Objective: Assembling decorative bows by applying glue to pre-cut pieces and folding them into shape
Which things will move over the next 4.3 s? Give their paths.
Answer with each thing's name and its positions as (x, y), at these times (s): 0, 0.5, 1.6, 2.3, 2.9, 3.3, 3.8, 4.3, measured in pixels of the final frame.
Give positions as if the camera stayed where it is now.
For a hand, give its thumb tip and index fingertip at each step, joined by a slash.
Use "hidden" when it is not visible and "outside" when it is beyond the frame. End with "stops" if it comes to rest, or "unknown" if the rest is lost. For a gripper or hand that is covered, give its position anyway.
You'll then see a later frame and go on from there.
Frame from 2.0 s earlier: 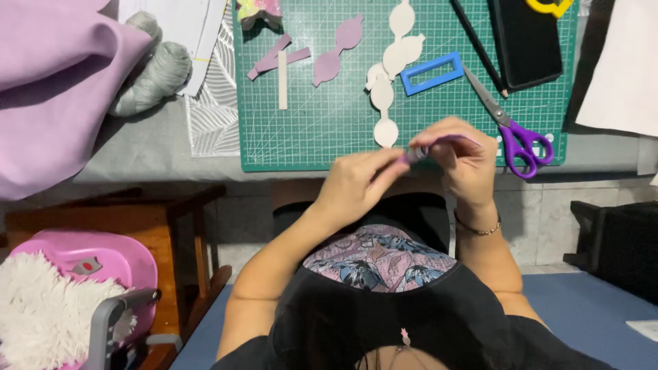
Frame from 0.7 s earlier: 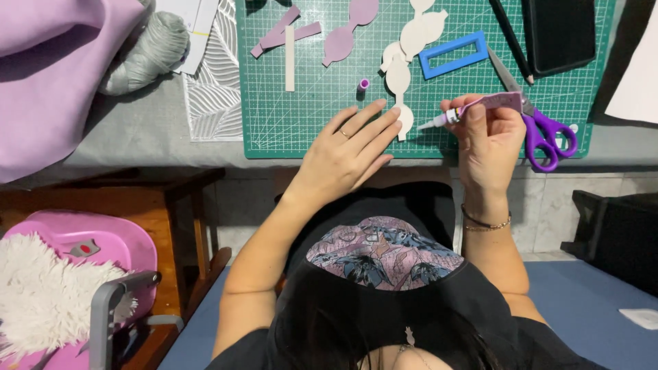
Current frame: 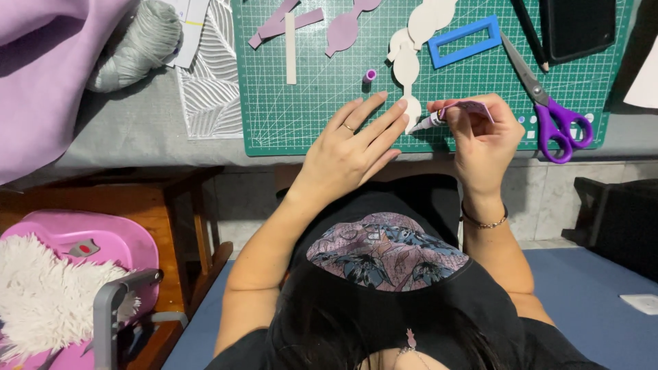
pink glue tube: (454, 111) (452, 109) (449, 112) (450, 113) (488, 98) (503, 86) (518, 64) (518, 64)
left hand: (402, 149)/(409, 115) (404, 149)/(411, 115) (404, 150)/(411, 116) (404, 150)/(411, 116) (384, 123)/(406, 114) (408, 115)/(404, 116) (408, 102)/(404, 111) (416, 113)/(399, 117)
right hand: (445, 101)/(450, 105) (448, 101)/(452, 104) (445, 103)/(450, 108) (449, 104)/(454, 107) (498, 88)/(486, 86) (496, 84)/(511, 77) (439, 91)/(424, 104) (434, 96)/(427, 106)

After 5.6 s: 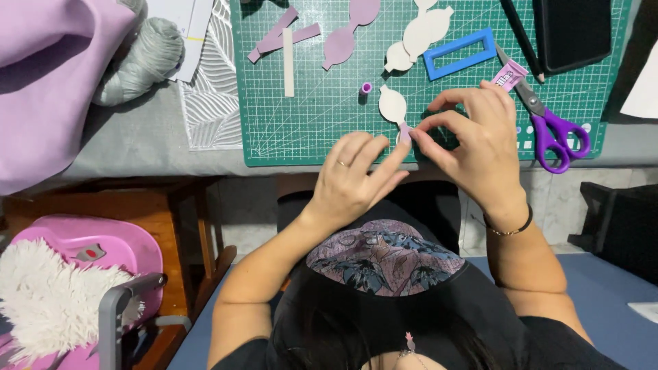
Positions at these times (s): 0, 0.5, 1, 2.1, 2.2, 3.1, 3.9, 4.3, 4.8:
right hand: (412, 128)/(427, 128) (412, 128)/(424, 130) (411, 127)/(426, 130) (506, 100)/(515, 107) (501, 103)/(509, 110) (490, 121)/(495, 127) (477, 123)/(488, 128) (474, 126)/(486, 129) (472, 126)/(483, 129)

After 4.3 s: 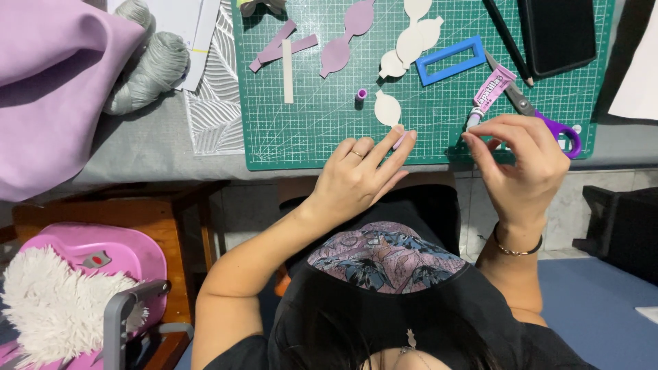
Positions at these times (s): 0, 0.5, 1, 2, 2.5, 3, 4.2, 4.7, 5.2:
lilac and white bow cutout: (395, 125) (395, 125) (395, 125) (395, 126) (396, 126) (396, 125) (400, 131) (413, 122) (411, 120)
left hand: (409, 167)/(413, 135) (407, 168)/(413, 135) (406, 169)/(410, 135) (405, 167)/(410, 134) (405, 167)/(410, 134) (415, 185)/(411, 131) (380, 165)/(369, 132) (410, 187)/(409, 157) (401, 180)/(403, 157)
right hand: (468, 127)/(479, 129) (465, 127)/(476, 129) (464, 126)/(473, 130) (460, 127)/(468, 132) (458, 129)/(466, 131) (429, 146)/(433, 144) (412, 119)/(407, 121) (487, 98)/(525, 89) (491, 97)/(499, 71)

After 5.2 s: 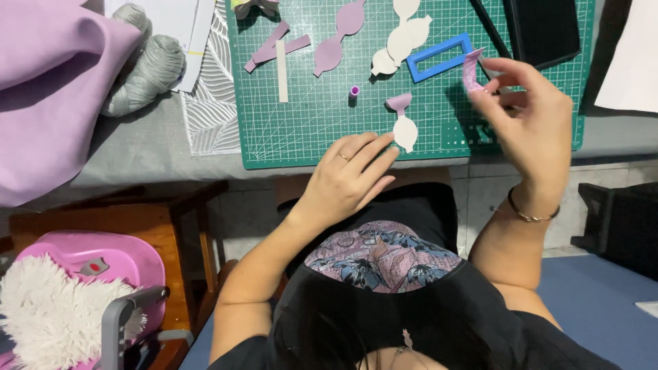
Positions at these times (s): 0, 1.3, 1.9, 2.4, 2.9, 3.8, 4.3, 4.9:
pink glue tube: (473, 80) (476, 111) (475, 115) (470, 119) (461, 124) stops
left hand: (394, 173)/(394, 151) (396, 157)/(385, 149) (403, 169)/(406, 133) stops
right hand: (477, 91)/(483, 66) (489, 109)/(496, 110) (479, 110)/(466, 109) (457, 116)/(453, 117) (446, 120)/(443, 121) stops

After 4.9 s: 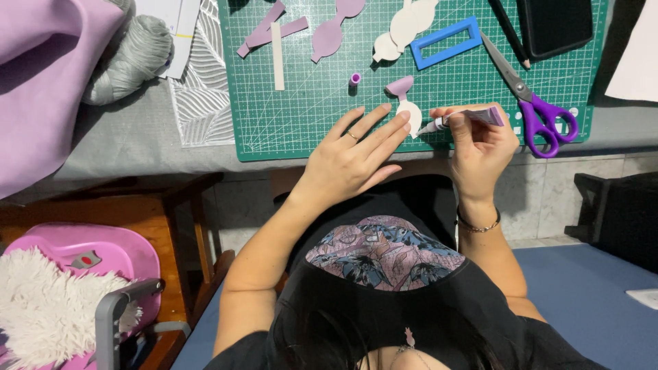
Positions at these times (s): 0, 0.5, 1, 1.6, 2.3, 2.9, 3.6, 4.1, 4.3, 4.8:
pink glue tube: (465, 118) (508, 96) (494, 68) stops
left hand: (404, 166)/(410, 126) (393, 124)/(401, 122) (404, 120)/(403, 114) (405, 119)/(401, 118) (399, 131)/(393, 127) (406, 151)/(405, 125) (410, 156)/(401, 127) (414, 160)/(403, 125) (411, 162)/(398, 125) (408, 158)/(398, 121)
right hand: (449, 110)/(450, 113) (505, 91)/(490, 90) (448, 107)/(459, 98) (422, 118)/(429, 110) (420, 115)/(428, 114) (408, 109)/(423, 114) (407, 109)/(422, 113) (409, 107)/(418, 110) (422, 111)/(426, 112) (413, 147)/(432, 170)

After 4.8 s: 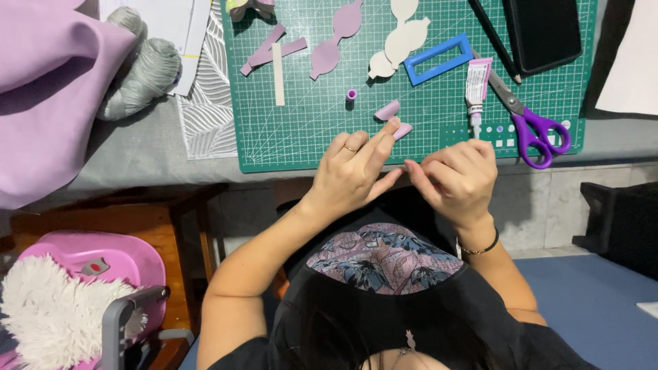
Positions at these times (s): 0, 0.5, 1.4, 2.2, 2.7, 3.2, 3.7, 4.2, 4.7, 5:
lilac and white bow cutout: (394, 121) (394, 122) (394, 122) (395, 123) (395, 123) (395, 123) (395, 122) (394, 121) (398, 114) (415, 136)
left hand: (405, 168)/(394, 133) (403, 166)/(394, 134) (404, 164)/(395, 131) (405, 164)/(396, 131) (405, 165)/(396, 132) (403, 162)/(394, 130) (403, 163)/(394, 129) (400, 161)/(395, 120) (401, 131)/(405, 111) (391, 129)/(394, 108)
right hand: (409, 157)/(428, 179) (412, 158)/(430, 181) (410, 159)/(429, 181) (412, 158)/(430, 182) (411, 160)/(429, 182) (409, 160)/(429, 181) (410, 160)/(429, 182) (411, 161)/(430, 184) (419, 158)/(436, 179) (428, 155)/(447, 125)

